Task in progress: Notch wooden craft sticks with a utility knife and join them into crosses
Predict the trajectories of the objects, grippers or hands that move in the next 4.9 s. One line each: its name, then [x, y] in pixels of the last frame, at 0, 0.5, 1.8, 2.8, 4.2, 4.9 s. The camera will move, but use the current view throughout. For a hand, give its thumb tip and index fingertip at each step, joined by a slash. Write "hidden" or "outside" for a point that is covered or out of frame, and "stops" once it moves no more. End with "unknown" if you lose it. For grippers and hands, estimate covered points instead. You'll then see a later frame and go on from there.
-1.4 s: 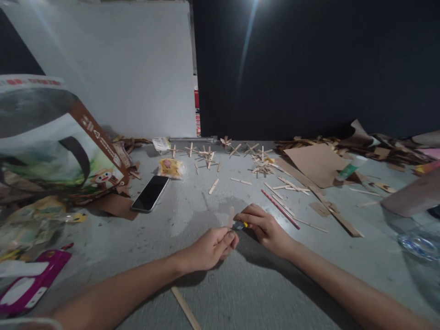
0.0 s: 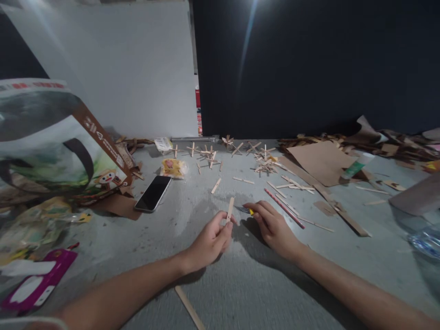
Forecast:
wooden craft stick: [230, 212] [226, 212] [228, 212] [226, 211] [229, 215] [237, 227]
yellow utility knife: [252, 213] [252, 221] [254, 238] [252, 238] [258, 226] [258, 225]
left hand: [235, 221]/[235, 225] [233, 220]/[235, 218] [228, 226]/[230, 217] [226, 223]/[229, 216] [232, 219]/[223, 234] [236, 229]/[225, 243]
right hand: [254, 212]/[241, 209] [245, 222]/[239, 215] [239, 237]/[228, 223] [242, 237]/[227, 220] [241, 223]/[241, 225] [242, 218]/[251, 231]

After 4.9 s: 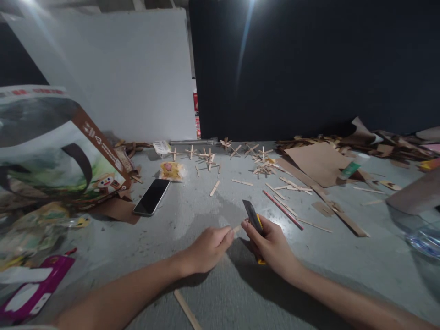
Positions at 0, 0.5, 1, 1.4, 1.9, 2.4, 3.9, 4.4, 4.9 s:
wooden craft stick: [235, 229] [237, 227] [235, 225] [235, 225] [232, 224] [231, 222] [232, 222] [231, 223] [239, 219]
yellow utility knife: [256, 227] [257, 223] [256, 223] [256, 225] [256, 226] [256, 224] [256, 224] [255, 225] [262, 219]
left hand: [234, 232]/[224, 246] [233, 233]/[223, 246] [231, 225]/[222, 241] [232, 224]/[220, 239] [231, 217]/[222, 231] [231, 220]/[222, 231] [229, 219]/[220, 233] [226, 216]/[219, 233] [234, 228]/[232, 241]
right hand: [240, 220]/[249, 234] [244, 216]/[250, 228] [242, 219]/[249, 230] [242, 219]/[247, 231] [240, 221]/[246, 232] [241, 220]/[247, 230] [241, 220]/[246, 230] [240, 221]/[246, 231] [249, 214]/[251, 218]

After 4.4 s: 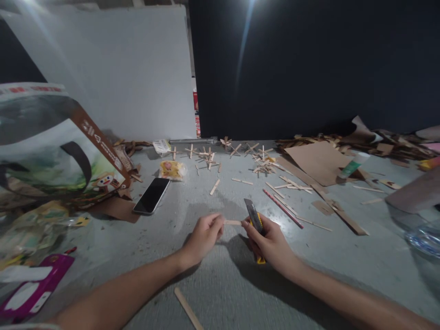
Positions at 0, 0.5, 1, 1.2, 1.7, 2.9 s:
wooden craft stick: [232, 222] [239, 218] [224, 208] [224, 207] [225, 211] [231, 218]
yellow utility knife: [256, 224] [262, 218] [251, 230] [250, 231] [252, 222] [246, 228]
left hand: [226, 214]/[219, 232] [235, 226]/[232, 240] [226, 220]/[229, 223] [225, 220]/[227, 225] [226, 217]/[224, 232] [232, 224]/[227, 240]
right hand: [241, 219]/[247, 229] [249, 213]/[251, 217] [243, 226]/[239, 231] [241, 229]/[237, 234] [250, 226]/[236, 220] [247, 227]/[232, 222]

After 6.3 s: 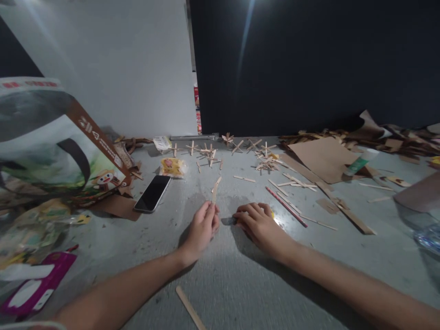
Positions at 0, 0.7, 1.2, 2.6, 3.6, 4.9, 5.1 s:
wooden craft stick: [214, 200] [230, 207] [231, 209] [233, 209] stops
left hand: [218, 201]/[217, 214] [233, 213]/[230, 227] [234, 214]/[232, 228] stops
right hand: [238, 221]/[233, 219] [246, 220]/[230, 214] [246, 219]/[230, 213] [250, 217]/[231, 216] [249, 218]/[231, 216] [247, 221]/[232, 217] [246, 221]/[231, 215]

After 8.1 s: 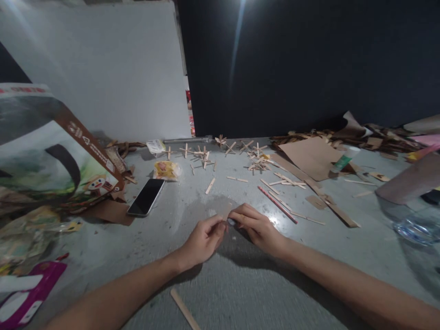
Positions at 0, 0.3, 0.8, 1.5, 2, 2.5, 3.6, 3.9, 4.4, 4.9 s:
wooden craft stick: [227, 213] [227, 212] [226, 208] [217, 204] [223, 207] [224, 208] [228, 213] [227, 212] [229, 212] [226, 208]
yellow utility knife: [236, 223] [236, 222] [235, 219] [235, 213] [234, 219] [235, 219] [237, 222] [237, 222] [237, 223] [235, 219]
left hand: [226, 221]/[223, 236] [227, 221]/[224, 233] [224, 218]/[223, 231] [218, 210]/[217, 225] [224, 215]/[220, 230] [225, 216]/[223, 230] [228, 220]/[224, 236] [227, 220]/[223, 235] [228, 222]/[224, 236] [225, 217]/[222, 233]
right hand: [240, 220]/[222, 218] [239, 220]/[221, 217] [237, 218]/[220, 214] [238, 214]/[225, 210] [238, 219]/[224, 216] [239, 220]/[224, 216] [240, 220]/[224, 219] [240, 220]/[223, 218] [240, 221]/[220, 215] [240, 219]/[222, 215]

